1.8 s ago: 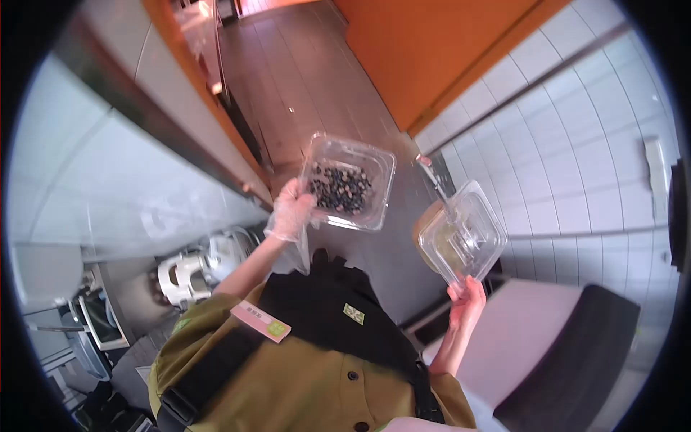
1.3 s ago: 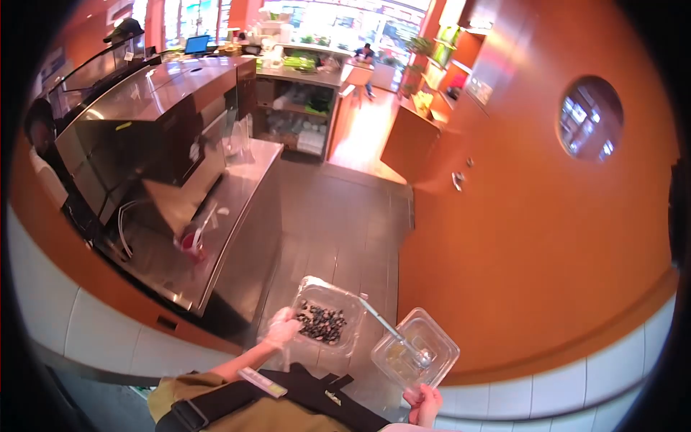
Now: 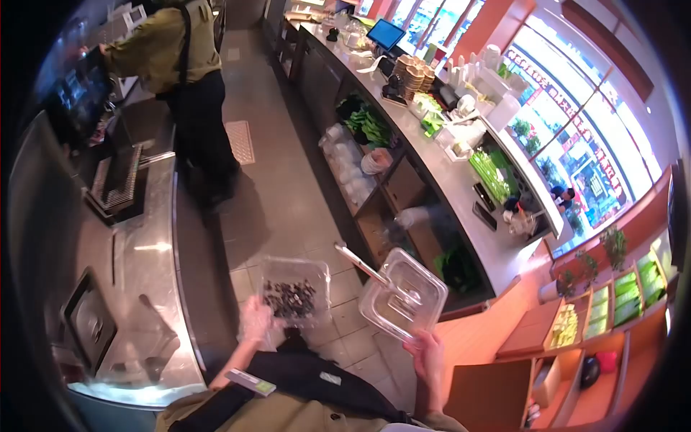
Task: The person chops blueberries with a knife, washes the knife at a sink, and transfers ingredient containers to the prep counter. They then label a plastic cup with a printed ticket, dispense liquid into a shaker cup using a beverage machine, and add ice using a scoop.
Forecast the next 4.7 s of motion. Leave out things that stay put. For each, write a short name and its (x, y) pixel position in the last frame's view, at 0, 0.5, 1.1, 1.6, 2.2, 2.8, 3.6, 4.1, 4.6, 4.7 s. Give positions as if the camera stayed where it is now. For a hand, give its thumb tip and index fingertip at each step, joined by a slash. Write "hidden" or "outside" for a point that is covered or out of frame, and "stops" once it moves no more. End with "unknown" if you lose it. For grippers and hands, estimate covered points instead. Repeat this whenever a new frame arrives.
clear container of blueberries: (294, 293) (307, 139) (285, 60) (266, 43) (255, 18) (240, 10) (233, 2) outside (223, 1) (223, 1)
clear lidded container with ladle: (403, 296) (373, 132) (335, 54) (308, 32) (282, 16) (263, 5) outside outside (220, 3) (219, 3)
left hand: (266, 308)/(267, 302) (293, 148)/(293, 145) (279, 63)/(277, 62) (260, 43)/(259, 45) (251, 19)/(250, 19) (237, 11)/(237, 11) (232, 2)/(230, 2) outside stops
right hand: (421, 332)/(418, 331) (389, 142)/(387, 144) (345, 56)/(344, 58) (316, 33)/(316, 35) (288, 17)/(288, 17) (267, 6)/(267, 7) outside outside outside/(224, 1) (227, 2)/(226, 3)

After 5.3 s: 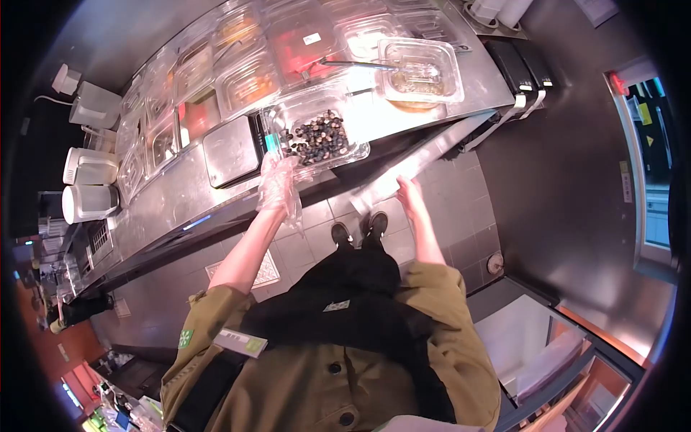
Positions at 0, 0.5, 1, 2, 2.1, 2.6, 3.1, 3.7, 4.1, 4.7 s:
clear container of blueberries: (315, 132) (313, 128) (323, 114) (326, 162) (333, 186) (384, 185) hidden hidden hidden hidden
clear lidded container with ladle: (418, 73) (418, 73) (418, 73) (418, 73) (418, 73) (418, 73) (418, 73) (409, 77) (403, 84) (412, 79)
stainless steel fridge door: (416, 164) (472, 193) (487, 199) (492, 187) (494, 175) (489, 162) (492, 173) (483, 157) stops
left hand: (291, 158)/(286, 151) (291, 154)/(289, 152) (304, 139)/(297, 149) (320, 196)/(301, 200) (331, 226)/(311, 227) (382, 202)/(374, 199) (375, 142)/(371, 142) (387, 149)/(381, 144) (416, 111)/(404, 103) (404, 77)/(391, 85)
right hand: (401, 174)/(401, 176) (503, 236)/(513, 233) (532, 230)/(539, 225) (532, 220)/(537, 220) (534, 223)/(541, 215) (538, 227)/(541, 212) (534, 226)/(540, 211) (442, 54)/(437, 48) (451, 77)/(449, 83) (449, 69)/(448, 74)

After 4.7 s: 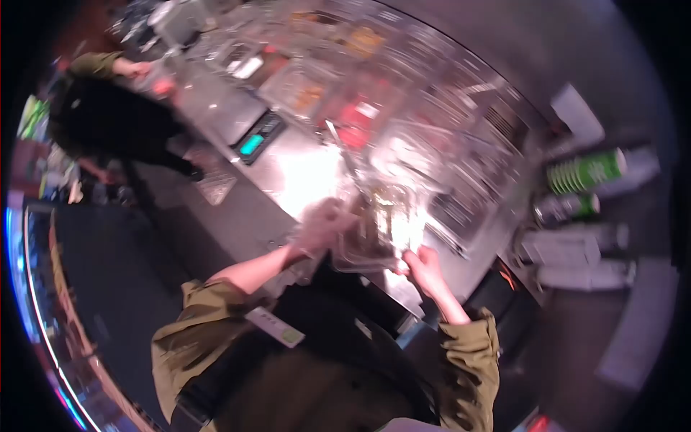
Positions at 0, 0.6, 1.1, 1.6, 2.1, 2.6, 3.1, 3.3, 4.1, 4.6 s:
clear lidded container with ladle: (378, 225) (370, 245) (360, 243) (489, 155) (515, 107) (512, 124) stops
left hand: (352, 219)/(345, 211) (333, 213)/(333, 206) (314, 232)/(324, 227) (454, 136)/(464, 143) (511, 106)/(499, 111) (504, 106)/(493, 109) (496, 110)/(486, 111) (496, 111)/(487, 112) (482, 132)/(483, 128) (484, 128)/(482, 128)
right hand: (405, 254)/(400, 256) (398, 267)/(389, 268) (390, 252)/(387, 263) (516, 183)/(510, 186) (543, 125)/(536, 130) (537, 146)/(532, 150) (525, 138)/(529, 151) (524, 136)/(531, 154) (524, 136)/(529, 155) (515, 143)/(531, 150)

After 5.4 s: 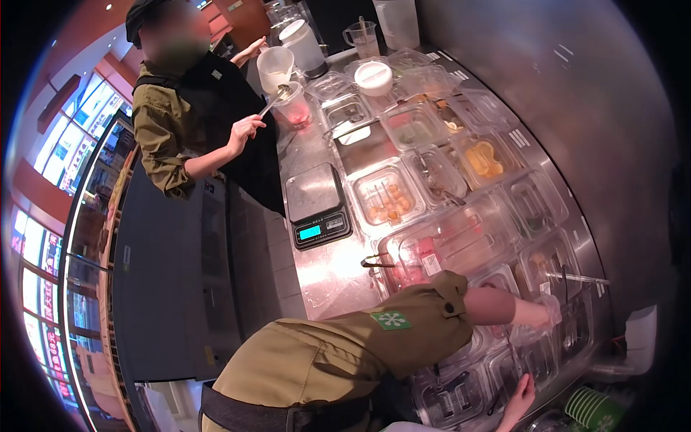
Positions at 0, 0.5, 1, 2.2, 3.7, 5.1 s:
stainless steel fridge door: hidden hidden hidden hidden (289, 401) (352, 363)
left hand: (537, 340)/(542, 336) (555, 312)/(557, 314) (558, 312)/(557, 316) (517, 339)/(520, 344) (228, 288)/(229, 290) (234, 267)/(238, 268)
right hand: (527, 376)/(530, 374) (514, 380)/(518, 378) (533, 386)/(542, 389) (494, 395)/(500, 390) (270, 383)/(282, 394) (297, 358)/(301, 355)

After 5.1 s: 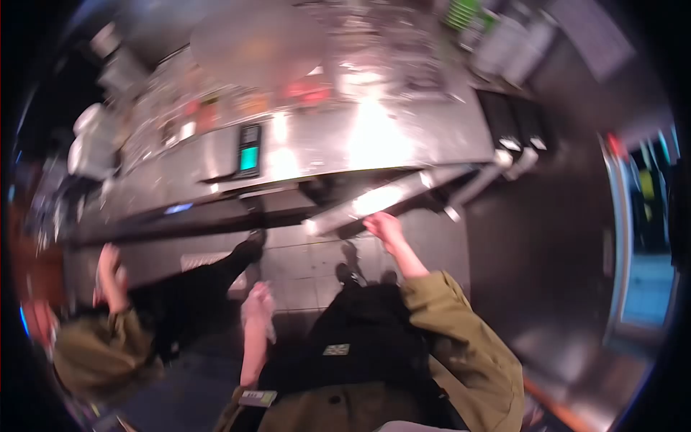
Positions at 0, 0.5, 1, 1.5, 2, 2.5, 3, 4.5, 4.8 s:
printed label ticket: hidden (506, 162) (506, 158) (511, 157) (509, 159) (515, 150) (536, 113) (546, 7) (560, 19)
clear plastic cup with logo: hidden hidden hidden (491, 25) (474, 30) (476, 25) (480, 26) outside (554, 1)
left hand: (261, 288)/(263, 284) (318, 271)/(317, 268) (408, 213)/(404, 215) (486, 23)/(478, 19) (490, 26)/(480, 20) (487, 16)/(471, 9) (490, 19)/(482, 9) outside/(516, 2) (528, 14)/(522, 10)
right hand: (375, 216)/(372, 215) (509, 171)/(510, 168) (510, 157)/(513, 152) (508, 157)/(511, 155) (506, 160)/(510, 159) (512, 156)/(516, 154) (544, 125)/(550, 124) (560, 9)/(562, 4) (573, 20)/(577, 14)

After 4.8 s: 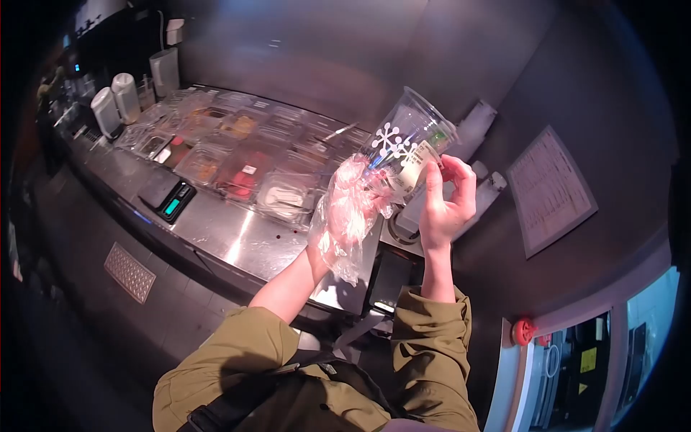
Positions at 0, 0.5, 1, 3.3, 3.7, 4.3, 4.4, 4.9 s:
printed label ticket: (417, 166) (212, 149) (47, 210) (46, 137) (51, 129) hidden hidden hidden
clear plastic cup with logo: (408, 143) (192, 133) (42, 219) (44, 134) (50, 125) (67, 110) (68, 110) (62, 107)
left hand: (355, 162)/(368, 157) (133, 158)/(154, 132) (37, 220)/(43, 209) (42, 236)/(42, 237) (35, 184)/(36, 186) (46, 158)/(46, 161) (46, 161)/(46, 164) (44, 149)/(46, 150)
right hand: (431, 165)/(443, 157) (201, 135)/(216, 95) (52, 204)/(54, 204) (45, 139)/(46, 137) (49, 131)/(54, 125) (66, 118)/(71, 112) (68, 117)/(72, 112) (54, 121)/(55, 119)

